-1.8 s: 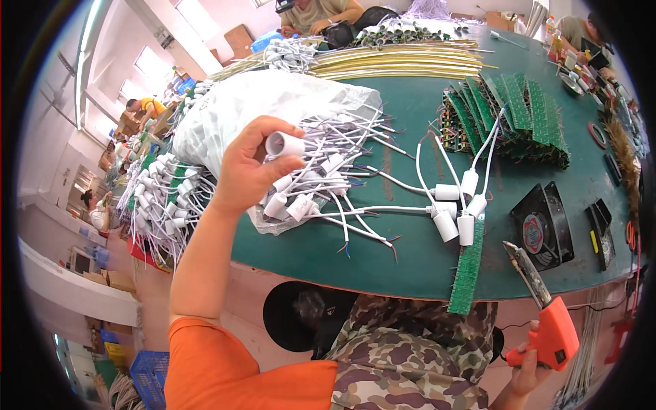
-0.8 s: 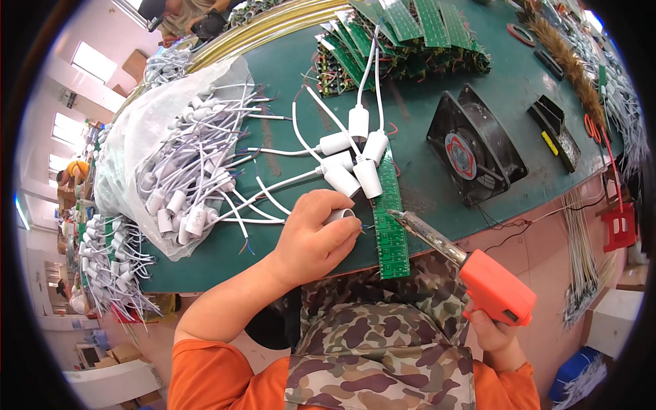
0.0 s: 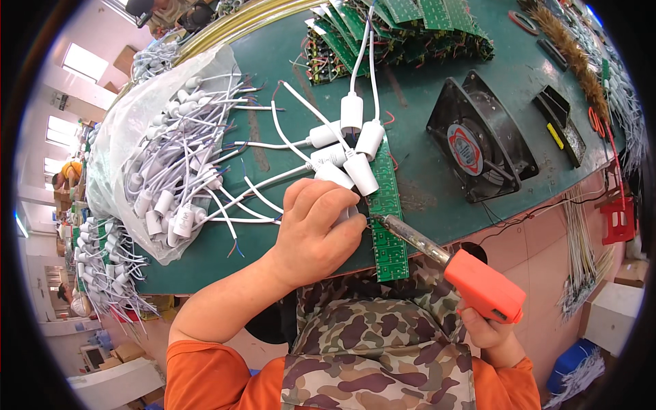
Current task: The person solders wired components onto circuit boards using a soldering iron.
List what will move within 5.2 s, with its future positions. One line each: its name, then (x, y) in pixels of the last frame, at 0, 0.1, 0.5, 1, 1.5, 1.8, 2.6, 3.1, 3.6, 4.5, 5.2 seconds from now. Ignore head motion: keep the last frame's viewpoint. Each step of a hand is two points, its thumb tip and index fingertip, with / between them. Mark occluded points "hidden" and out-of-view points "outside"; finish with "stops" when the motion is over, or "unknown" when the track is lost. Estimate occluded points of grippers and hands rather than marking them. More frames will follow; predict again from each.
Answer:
orange soldering gun: (466, 275) (466, 275) (463, 276) (472, 275) (474, 273) (471, 277) (464, 277) (461, 283) (479, 277) (506, 258) (509, 253)
right hand: (454, 314)/(461, 289) (454, 315)/(464, 287) (456, 314)/(466, 286) (463, 314)/(468, 295) (462, 315)/(469, 291) (460, 317)/(469, 292) (456, 319)/(472, 281) (455, 316)/(473, 283) (467, 319)/(475, 294) (497, 295)/(500, 272) (500, 292)/(506, 264)

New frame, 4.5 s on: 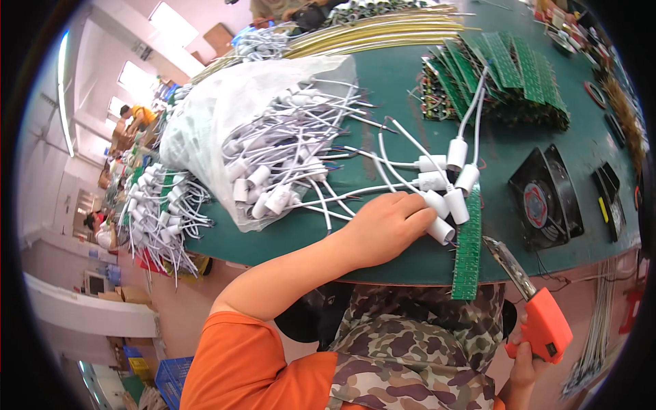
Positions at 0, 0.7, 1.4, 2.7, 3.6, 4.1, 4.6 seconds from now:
orange soldering gun: (541, 310) (544, 306) (538, 312) (510, 324) (507, 325) (505, 324) (512, 327)
white lamp socket with wire: hidden (260, 200) (308, 214) (435, 252) stops
left hand: (419, 234)/(432, 217) (280, 211)/(272, 188) (309, 211)/(334, 174) (430, 266)/(446, 255) (433, 267)/(447, 255) (428, 260)/(448, 256) (434, 267)/(447, 255)
right hand: (525, 342)/(533, 321) (528, 339)/(539, 316) (518, 347)/(524, 330) (490, 358)/(505, 336) (487, 356)/(511, 328) (488, 355)/(513, 326) (494, 358)/(513, 332)

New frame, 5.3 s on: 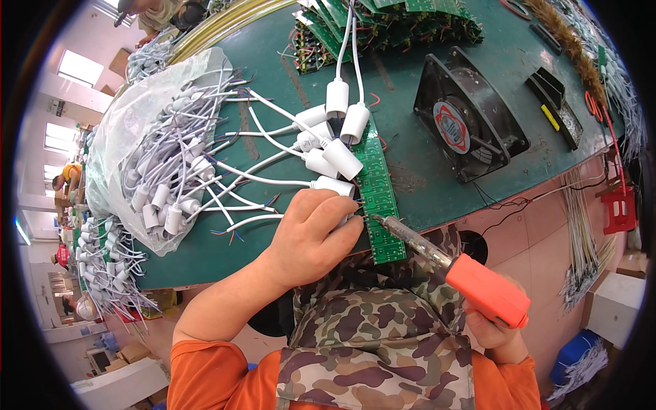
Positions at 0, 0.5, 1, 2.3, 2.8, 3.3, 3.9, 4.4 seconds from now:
orange soldering gun: (468, 278) (461, 279) (483, 278) (515, 236) (496, 172) (487, 167) (483, 188) (516, 275)
white lamp socket with wire: (342, 218) (343, 219) (342, 218) (349, 198) stops
white lamp socket with wire: hidden hidden hidden (178, 213) (101, 199) (206, 197) (308, 210) (345, 233)
left hand: (349, 236)/(356, 218) (342, 232)/(359, 221) (351, 237)/(358, 220) (194, 216)/(180, 206) (120, 199)/(99, 192) (231, 209)/(216, 199) (334, 223)/(321, 224) (353, 234)/(356, 233)
right hand: (458, 318)/(476, 280) (455, 314)/(471, 279) (467, 316)/(481, 288) (484, 262)/(489, 234) (468, 222)/(469, 185) (512, 239)/(524, 201) (500, 260)/(505, 229) (502, 317)/(508, 285)

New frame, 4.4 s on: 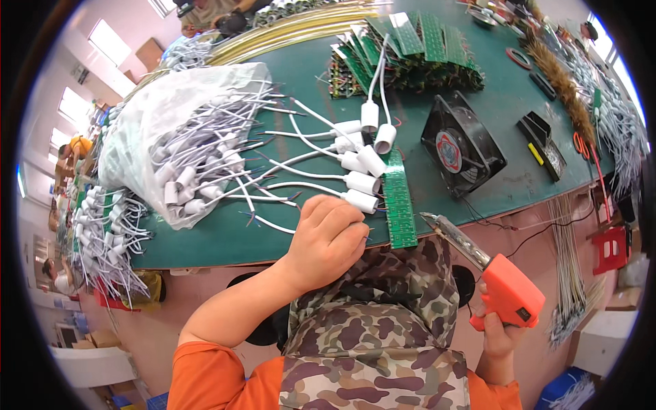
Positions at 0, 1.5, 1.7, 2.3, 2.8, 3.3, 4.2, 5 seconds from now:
orange soldering gun: (500, 279) (462, 284) (476, 284) (475, 288) (469, 288) (462, 286) (478, 288) (490, 283)
white lamp socket with wire: (354, 232) (366, 227) (365, 227) (366, 224) (368, 229) stops
left hand: (360, 235)/(364, 231) (370, 234)/(377, 227) (369, 234)/(376, 226) (369, 237)/(377, 229) (371, 234)/(378, 229) (371, 235)/(378, 229) (371, 235)/(376, 230) (349, 241)/(362, 222)
right hand: (488, 317)/(493, 289) (456, 317)/(468, 288) (462, 324)/(470, 299) (460, 327)/(473, 296) (456, 325)/(469, 297) (460, 313)/(463, 304) (463, 324)/(483, 290) (474, 318)/(479, 301)

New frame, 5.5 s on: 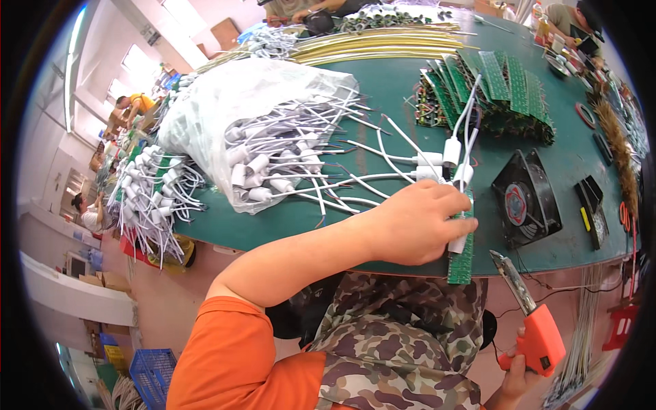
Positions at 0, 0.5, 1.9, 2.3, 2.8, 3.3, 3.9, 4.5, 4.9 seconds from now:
orange soldering gun: (537, 326) (537, 320) (524, 324) (524, 326) (519, 329) (508, 336) (496, 343) (494, 343) (502, 345)
white lamp socket with wire: hidden hidden (350, 204) (351, 201) (396, 229) (411, 249) (424, 264) stops
left hand: (446, 241)/(468, 225) (293, 182)/(307, 172) (341, 230)/(338, 212) (349, 215)/(361, 191) (386, 241)/(405, 227) (418, 264)/(422, 256) (425, 275)/(439, 270) stops
right hand: (521, 355)/(535, 332) (518, 351)/(530, 329) (509, 353)/(520, 333) (508, 356)/(517, 335) (501, 359)/(502, 350) (488, 364)/(495, 356) (476, 368)/(497, 344) (483, 363)/(488, 358) (480, 372)/(508, 344)

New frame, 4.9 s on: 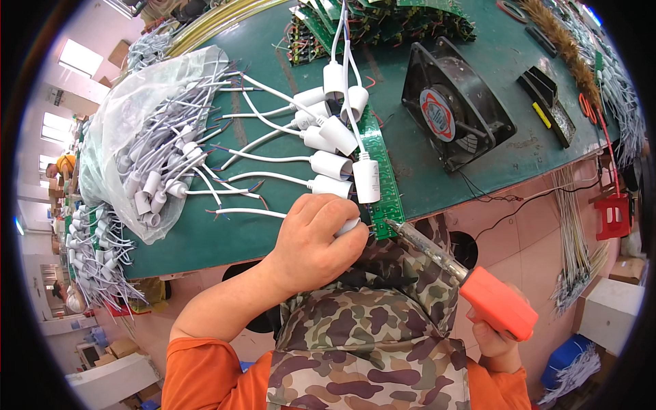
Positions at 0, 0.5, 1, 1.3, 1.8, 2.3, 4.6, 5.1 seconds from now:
orange soldering gun: (480, 289) (477, 287) (471, 292) (467, 292) (472, 295) (485, 288) hidden (601, 232)
green circuit board strip with attached sockets: (380, 171) (380, 171) (380, 171) (380, 171) (380, 171) (380, 171) (78, 229) hidden
right hand: (463, 325)/(486, 288) (471, 318)/(473, 309) (469, 320)/(469, 310) (466, 318)/(467, 310) (466, 318)/(472, 300) (479, 321)/(481, 300) unknown

